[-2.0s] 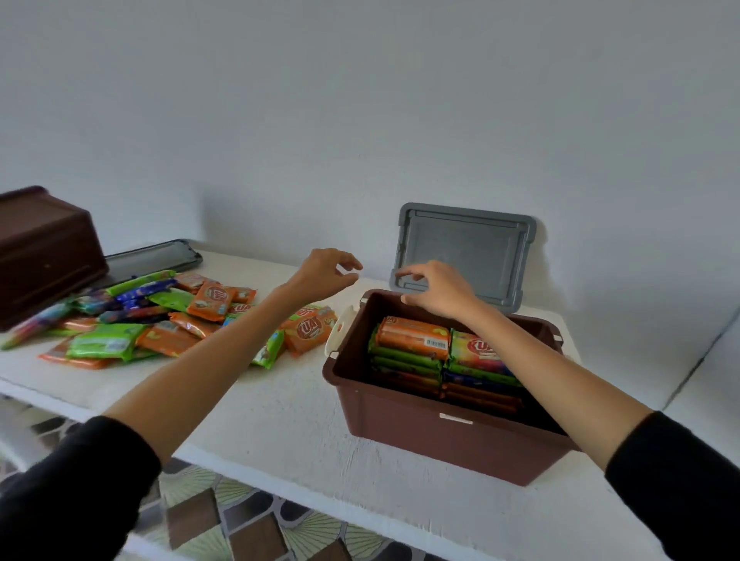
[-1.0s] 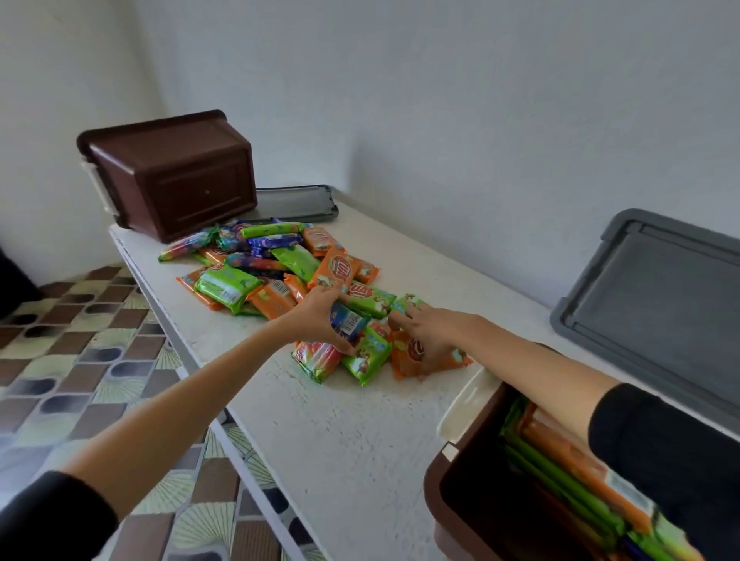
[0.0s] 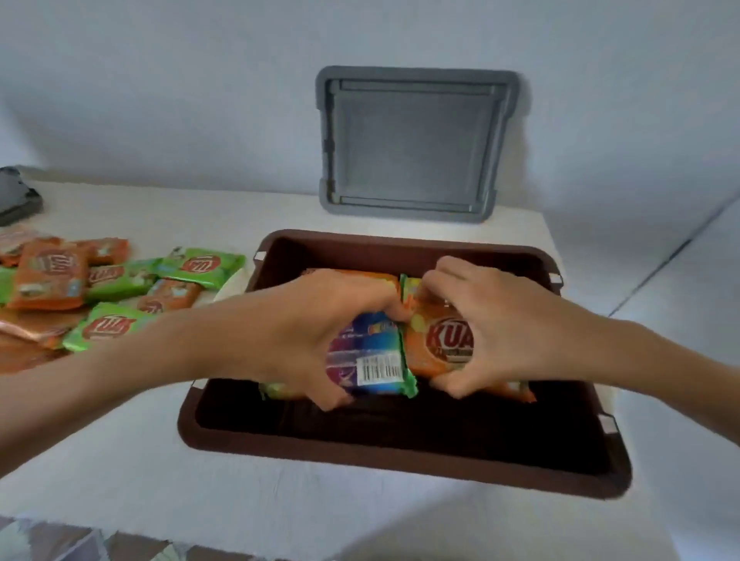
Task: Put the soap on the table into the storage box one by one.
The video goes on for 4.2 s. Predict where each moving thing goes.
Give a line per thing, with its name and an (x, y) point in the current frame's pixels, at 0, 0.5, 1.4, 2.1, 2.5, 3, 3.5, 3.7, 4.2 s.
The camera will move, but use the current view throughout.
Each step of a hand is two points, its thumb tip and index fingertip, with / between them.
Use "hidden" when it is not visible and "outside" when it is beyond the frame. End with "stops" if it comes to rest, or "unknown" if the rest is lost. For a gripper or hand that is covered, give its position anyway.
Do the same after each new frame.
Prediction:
rainbow soap packet: (343, 359) (357, 408) (347, 393) (345, 382) (345, 382) (345, 382) (345, 382) (345, 382) hidden
orange soap packet: (462, 349) (439, 404) (432, 395) hidden hidden hidden (438, 382) (438, 382) hidden
green soap packet: (110, 329) (110, 329) (110, 329) (120, 334) (147, 309) (122, 267) (289, 255) (347, 353) (355, 389)
green soap packet: (201, 266) (201, 266) (201, 266) (211, 269) (226, 262) (256, 208) (402, 211) (452, 324) (438, 396)
left hand: (362, 404)/(415, 319) (362, 391)/(403, 365) (369, 383)/(387, 356) (111, 365)/(132, 287) (169, 323)/(158, 269) (153, 275)/(150, 221) (308, 293)/(365, 208) (350, 390)/(405, 331) (350, 402)/(386, 357)
right hand: (418, 391)/(400, 296) (427, 391)/(422, 374) (391, 359)/(373, 351) (179, 298)/(142, 255) (224, 271)/(171, 252) (231, 222)/(206, 186) (387, 247)/(324, 163) (444, 366)/(377, 277) (453, 404)/(389, 355)

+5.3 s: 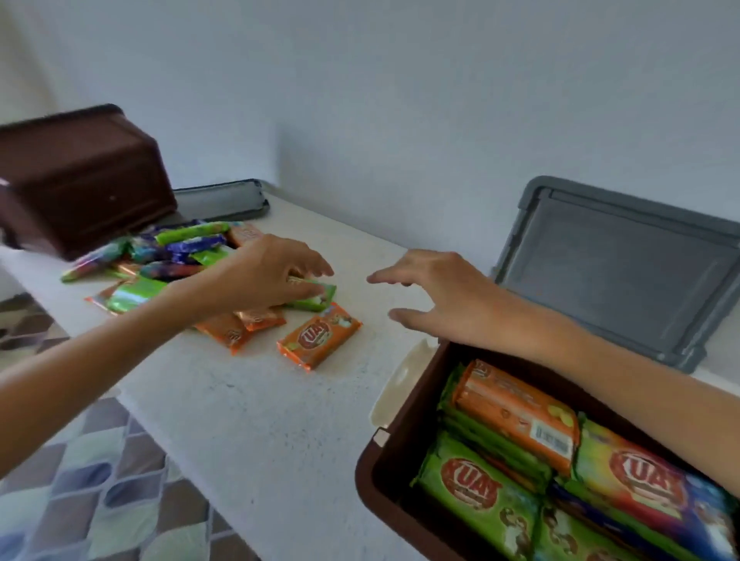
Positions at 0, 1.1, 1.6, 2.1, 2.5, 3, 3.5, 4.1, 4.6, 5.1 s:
orange soap packet: (318, 335) (338, 350) (349, 304) (611, 359) outside outside outside stops
orange soap packet: (224, 329) (230, 353) (239, 328) (456, 336) (513, 496) (490, 506) (480, 481) stops
green soap packet: (310, 297) (310, 297) (310, 297) (310, 297) (310, 297) (310, 297) (310, 297) (310, 297) (302, 296) (323, 311)
left hand: (327, 288)/(336, 272) (242, 368)/(245, 319) (255, 347)/(269, 294) (484, 381)/(528, 315) (534, 549)/(621, 510) (504, 547)/(552, 493) (585, 447)/(583, 448) (303, 259)/(298, 232) (295, 294)/(275, 256) (288, 299)/(276, 259)
right hand: (380, 309)/(357, 268) (330, 375)/(296, 333) (331, 323)/(312, 271) (560, 366)/(535, 275) outside/(598, 470) outside/(546, 475) (563, 461)/(554, 431) (339, 275)/(332, 255) (309, 310)/(299, 281) (309, 327)/(306, 283)

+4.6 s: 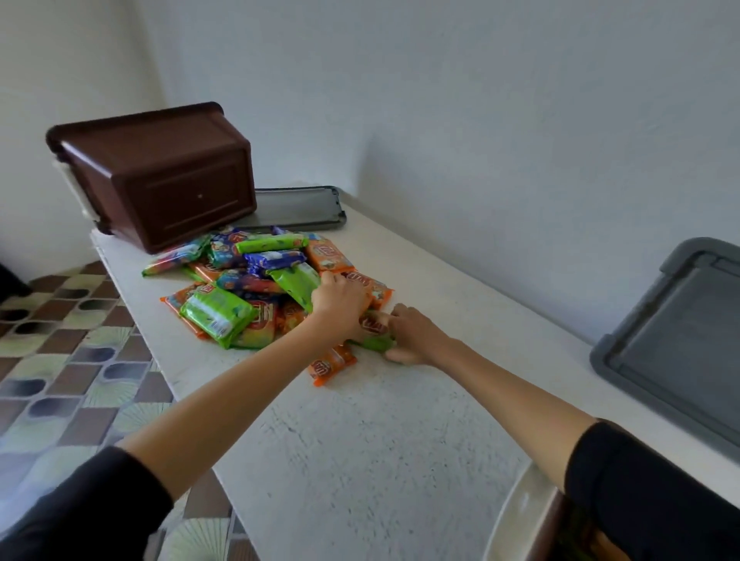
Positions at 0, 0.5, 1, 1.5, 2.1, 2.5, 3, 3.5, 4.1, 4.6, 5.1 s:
orange soap packet: (345, 305) (342, 305) (434, 287) outside outside outside stops
green soap packet: (375, 332) (397, 355) (539, 322) outside outside hidden hidden hidden hidden hidden hidden
green soap packet: (216, 313) (216, 313) (216, 313) (216, 313) (216, 313) (216, 313) (216, 313) (221, 319) (260, 373) (268, 381) (278, 368)
orange soap packet: (326, 359) (326, 359) (326, 359) (326, 359) (326, 359) (326, 359) (326, 359) (305, 342) (359, 360) (363, 368) (398, 363)
left hand: (367, 328)/(349, 280) (359, 332)/(351, 285) (459, 308)/(468, 250) outside outside outside (362, 312)/(372, 296) (224, 354)/(243, 287) (281, 395)/(283, 339) (278, 399)/(304, 366) (303, 381)/(319, 345)
right hand: (381, 349)/(371, 312) (378, 369)/(379, 316) (487, 318)/(500, 254) outside outside outside (420, 382)/(410, 330) (301, 370)/(296, 313) (355, 385)/(318, 325) (349, 392)/(326, 335) (376, 381)/(365, 320)

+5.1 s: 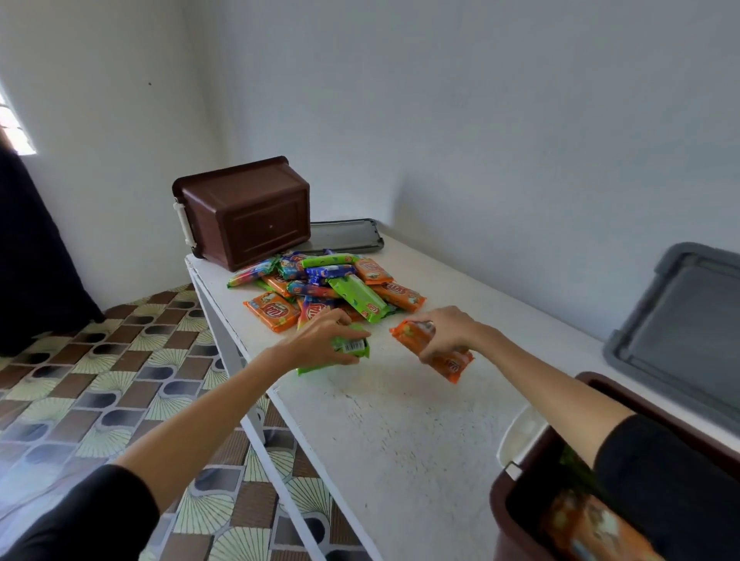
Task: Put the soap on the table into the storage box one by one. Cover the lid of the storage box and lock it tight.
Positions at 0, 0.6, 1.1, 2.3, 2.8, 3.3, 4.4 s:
green soap packet: (336, 350) (607, 338) outside hidden hidden (634, 558) hidden
orange soap packet: (431, 348) outside outside hidden hidden outside hidden
gray plastic box lid: (688, 330) (688, 330) (688, 330) outside outside outside outside
left hand: (357, 358)/(368, 333) (646, 391)/(674, 340) outside (694, 347)/(697, 279) (707, 320)/(708, 242) (707, 325)/(688, 260) (630, 493)/(570, 369)
right hand: (414, 358)/(404, 314) (735, 451)/(692, 344) outside outside outside outside outside

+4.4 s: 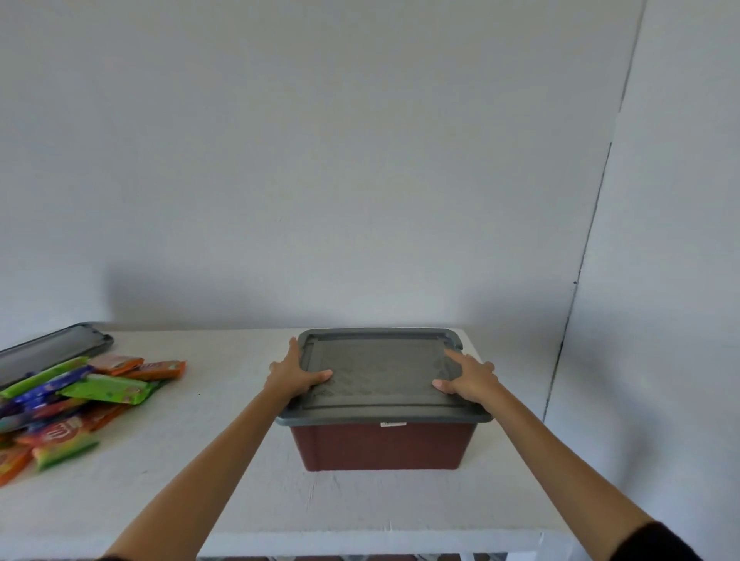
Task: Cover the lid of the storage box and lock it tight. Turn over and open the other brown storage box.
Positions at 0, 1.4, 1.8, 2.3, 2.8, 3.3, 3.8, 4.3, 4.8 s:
gray plastic box lid: (383, 372) (375, 374) (371, 338) (371, 293) (372, 282) (367, 300) stops
brown storage box with white latches: (384, 434) (388, 434) (386, 407) (382, 362) (377, 345) (342, 334) stops
left hand: (334, 370)/(293, 336) (357, 371)/(361, 371) (359, 344)/(356, 354) (359, 307)/(358, 312) (359, 295)/(357, 302) (359, 331)/(348, 311) (111, 404)/(91, 386) outside outside
right hand: (429, 380)/(446, 347) (396, 386)/(395, 379) (395, 356)/(394, 350) (388, 317)/(387, 314) (385, 303)/(385, 308) (368, 328)/(384, 318) (133, 422)/(160, 361) outside outside

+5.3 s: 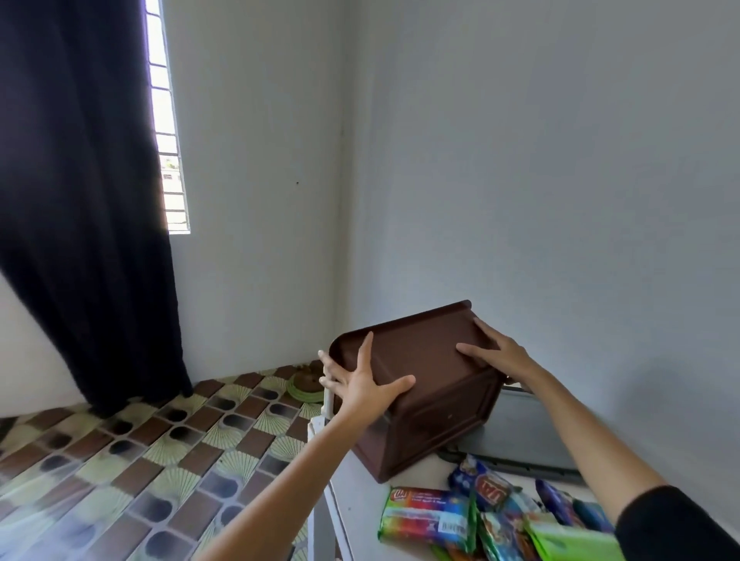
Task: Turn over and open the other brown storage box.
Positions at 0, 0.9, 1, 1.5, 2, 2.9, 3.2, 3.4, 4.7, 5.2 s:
brown storage box with white latches: (416, 389) (656, 499) outside hidden hidden hidden hidden hidden hidden hidden
left hand: (412, 372)/(370, 327) outside/(591, 391) outside unknown
right hand: (458, 346)/(474, 317) outside outside unknown

